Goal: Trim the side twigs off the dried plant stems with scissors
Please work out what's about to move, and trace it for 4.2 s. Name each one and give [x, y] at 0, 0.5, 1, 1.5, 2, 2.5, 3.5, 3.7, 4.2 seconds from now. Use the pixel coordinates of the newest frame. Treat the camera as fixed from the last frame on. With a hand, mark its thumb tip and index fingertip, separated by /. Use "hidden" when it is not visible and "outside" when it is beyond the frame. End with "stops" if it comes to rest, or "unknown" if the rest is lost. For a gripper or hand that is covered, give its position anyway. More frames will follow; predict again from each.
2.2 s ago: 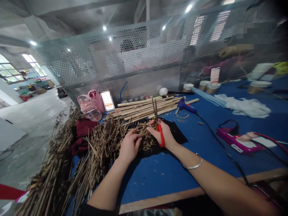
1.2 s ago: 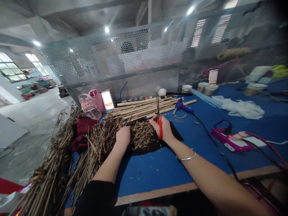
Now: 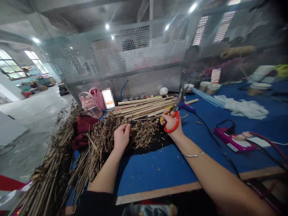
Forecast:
red and yellow handled scissors: [174, 112] [169, 113] [154, 123] [158, 121] [164, 116] [163, 117] [153, 123] [152, 125] [146, 132]
thin dried plant stems: [145, 120] [141, 120] [128, 127] [132, 124] [146, 119] [146, 120] [144, 156] [143, 148] [145, 146]
left hand: [131, 125]/[132, 125] [129, 125]/[129, 122] [142, 127]/[141, 125] [139, 129]/[141, 134] [132, 148]/[128, 147] [125, 136]/[122, 137] [150, 138]/[154, 141] [140, 130]/[143, 131] [142, 131]/[145, 133]
right hand: [162, 115]/[166, 114] [159, 115]/[162, 116] [146, 127]/[147, 128] [149, 125]/[151, 124] [154, 120]/[157, 119] [154, 122]/[156, 120] [149, 131]/[149, 129] [146, 128]/[150, 127] [141, 140]/[146, 133]

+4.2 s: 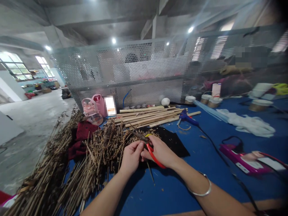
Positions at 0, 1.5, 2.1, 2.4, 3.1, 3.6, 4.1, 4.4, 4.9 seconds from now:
thin dried plant stems: [147, 161] [145, 160] [144, 160] [144, 159] [145, 155] [145, 158] [145, 158] [144, 156] [144, 155]

